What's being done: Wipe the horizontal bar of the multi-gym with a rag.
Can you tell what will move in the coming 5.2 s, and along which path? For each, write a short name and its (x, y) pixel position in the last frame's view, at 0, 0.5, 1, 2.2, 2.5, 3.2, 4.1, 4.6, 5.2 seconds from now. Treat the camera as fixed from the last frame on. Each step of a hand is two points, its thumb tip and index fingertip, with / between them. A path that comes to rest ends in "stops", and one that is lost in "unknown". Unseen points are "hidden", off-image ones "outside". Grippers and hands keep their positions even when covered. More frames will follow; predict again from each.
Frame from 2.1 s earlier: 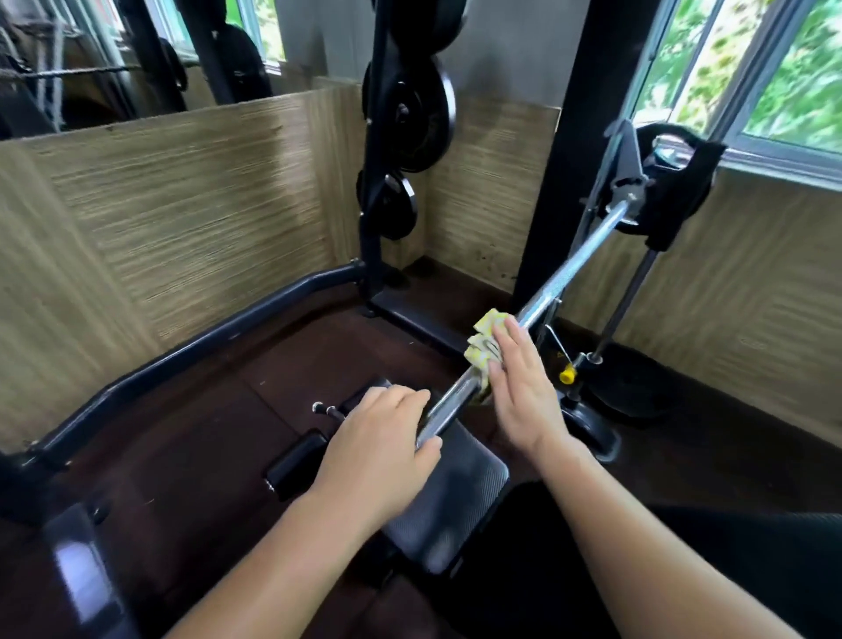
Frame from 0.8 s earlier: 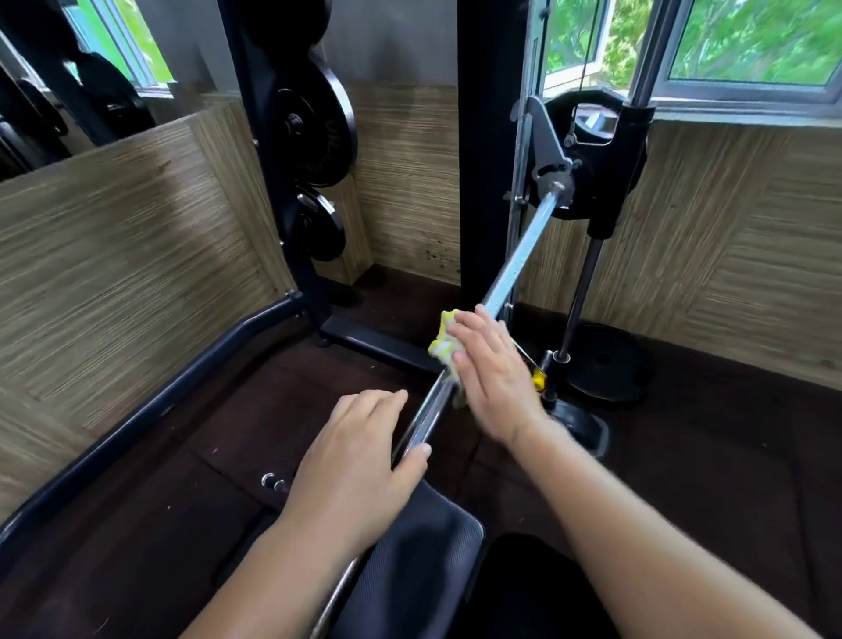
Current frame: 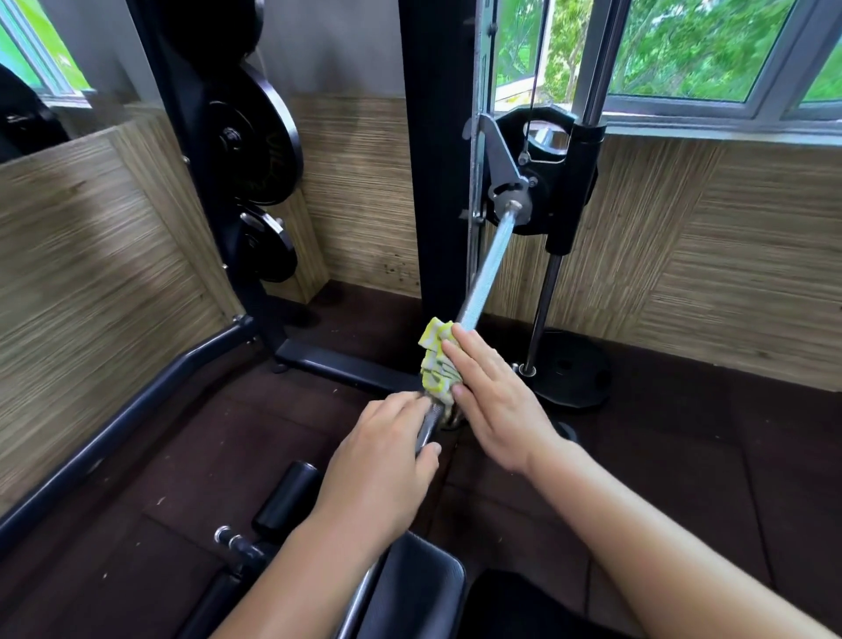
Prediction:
yellow and gray rag: (438, 361) (440, 338) (458, 294) (447, 318) (458, 289) (443, 341) (397, 433) outside outside
left hand: (440, 436)/(437, 387) (451, 398)/(449, 360) (454, 382)/(455, 342) (454, 397)/(448, 349) (451, 398)/(443, 348) (445, 421)/(438, 370) (358, 619)/(325, 535) outside unknown
right hand: (455, 381)/(448, 339) (458, 353)/(448, 320) (470, 296)/(462, 280) (452, 333)/(436, 313) (458, 306)/(449, 295) (452, 374)/(441, 338) (404, 468)/(386, 436) outside/(280, 635) outside

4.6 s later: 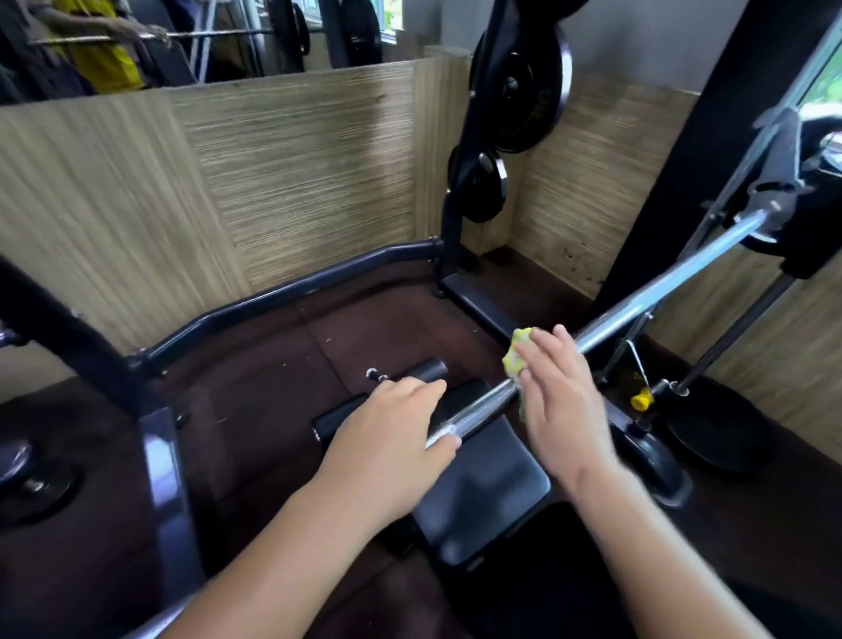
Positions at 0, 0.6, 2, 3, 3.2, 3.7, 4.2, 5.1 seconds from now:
yellow and gray rag: (520, 356) (423, 420) outside (208, 588) (249, 576) (337, 527) (365, 498) (401, 482)
left hand: (458, 422)/(447, 367) (329, 540)/(311, 464) outside outside outside outside outside outside
right hand: (530, 372)/(520, 346) (435, 452)/(426, 408) outside (253, 588)/(229, 547) (270, 590)/(270, 541) (356, 540)/(353, 496) (392, 513)/(386, 467) (400, 497)/(404, 458)

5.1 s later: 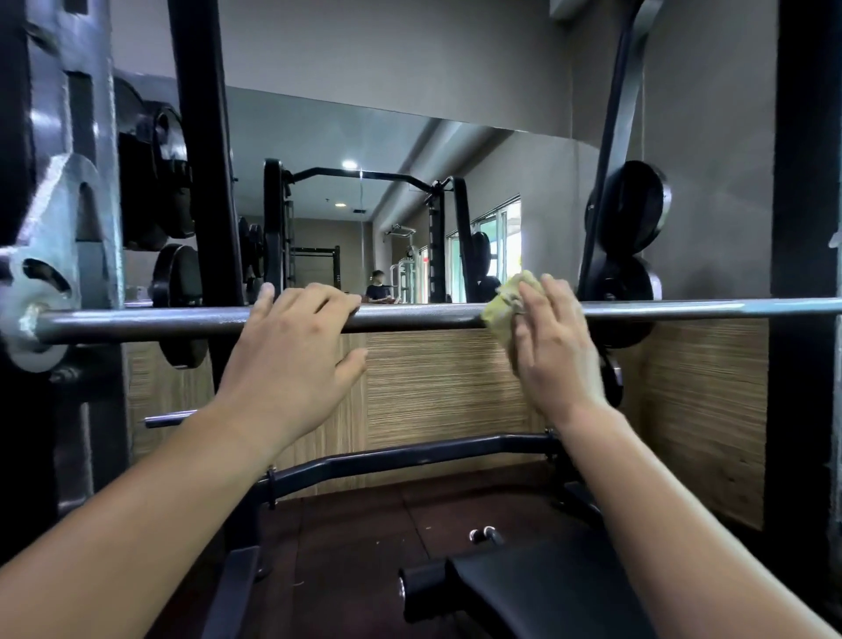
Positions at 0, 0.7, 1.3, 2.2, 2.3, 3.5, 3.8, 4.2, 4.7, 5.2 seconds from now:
yellow and gray rag: (508, 310) (299, 320) (204, 323) (144, 328) (225, 328) (366, 327) (250, 327) (227, 259) (160, 262) hidden
left hand: (363, 346)/(355, 295) (221, 348)/(219, 298) (149, 365)/(128, 299) (101, 384)/(84, 301) (123, 375)/(109, 298) (217, 376)/(209, 309) (211, 368)/(204, 307) (205, 270)/(194, 224) outside unknown
right hand: (507, 320)/(511, 284) (307, 332)/(320, 286) (217, 340)/(232, 288) (184, 343)/(173, 293) (256, 343)/(244, 290) (399, 333)/(378, 291) (278, 330)/(271, 298) (273, 266)/(239, 236) (231, 263)/(158, 215) unknown

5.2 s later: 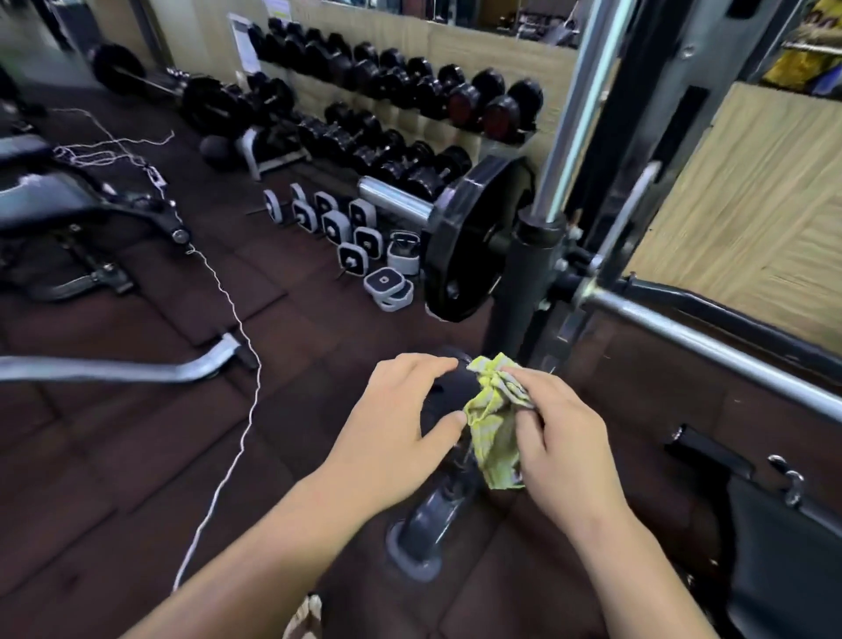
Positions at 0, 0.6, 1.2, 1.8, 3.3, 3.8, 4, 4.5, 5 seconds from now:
yellow and gray rag: (497, 416) (316, 296) (340, 223) (416, 201) (416, 198) (415, 202) (395, 184) (413, 193) (427, 209)
left hand: (455, 412)/(452, 360) (261, 278)/(277, 248) (302, 191)/(319, 178) (358, 178)/(375, 164) (357, 175)/(377, 158) (359, 174)/(380, 158) (356, 173)/(382, 160) (360, 177)/(384, 161) (355, 180)/(380, 164)
right hand: (523, 410)/(495, 367) (339, 293)/(318, 260) (360, 222)/(348, 194) (420, 211)/(430, 188) (420, 188)/(427, 205) (418, 191)/(427, 203) (394, 170)/(403, 189) (405, 198)/(428, 189) (415, 227)/(433, 202)

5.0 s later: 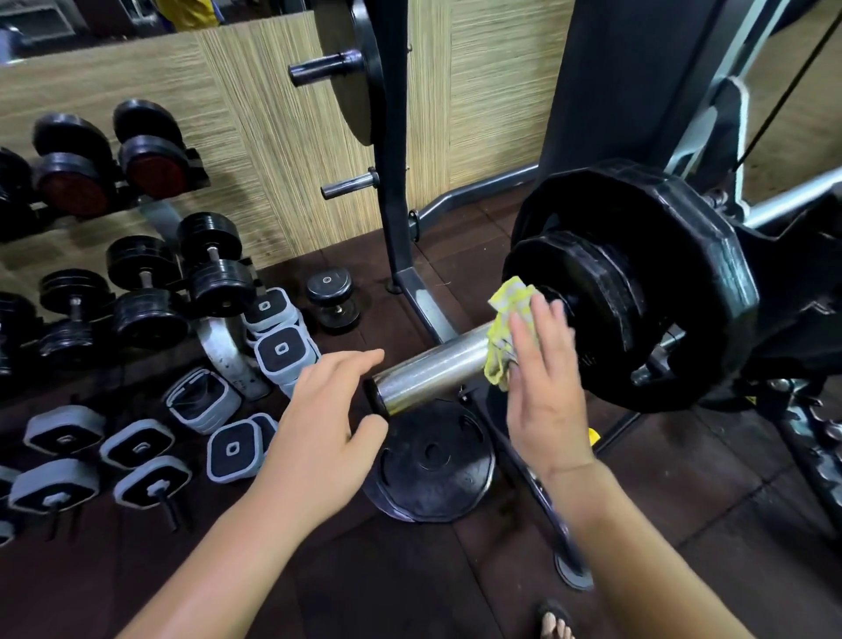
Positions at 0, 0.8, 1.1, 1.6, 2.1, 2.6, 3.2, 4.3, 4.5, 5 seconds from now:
yellow and gray rag: (507, 329) (432, 362) (521, 325) (465, 332) (468, 341) (448, 351) (493, 327) (487, 357) (436, 384) (180, 545)
left hand: (370, 416)/(386, 350) (384, 414)/(392, 352) (385, 416)/(390, 353) (380, 414)/(380, 351) (397, 403)/(394, 341) (392, 409)/(385, 353) (383, 412)/(375, 354) (387, 442)/(360, 385) (354, 471)/(317, 413) (85, 634)/(26, 579)
right hand: (517, 364)/(518, 314) (450, 396)/(441, 352) (536, 360)/(537, 314) (489, 342)/(477, 315) (476, 340)/(468, 315) (466, 339)/(464, 324) (496, 360)/(486, 321) (522, 331)/(484, 298) (469, 350)/(421, 321) (192, 494)/(112, 491)

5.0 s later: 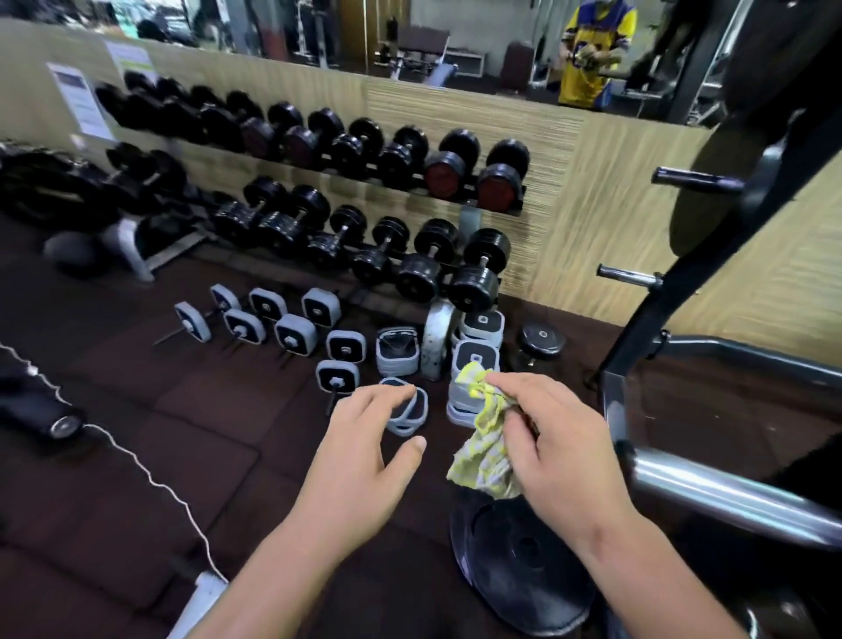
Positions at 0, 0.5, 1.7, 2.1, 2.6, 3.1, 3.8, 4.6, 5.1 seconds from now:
yellow and gray rag: (483, 435) (309, 383) (188, 233) (108, 200) (59, 175) outside outside outside outside
left hand: (414, 435)/(415, 384) (262, 387)/(260, 347) (149, 241)/(136, 226) (65, 198)/(54, 185) (25, 177)/(11, 166) outside outside outside outside
right hand: (504, 413)/(478, 376) (330, 361)/(306, 341) (180, 226)/(170, 213) (101, 194)/(92, 183) (52, 170)/(41, 161) outside outside outside outside

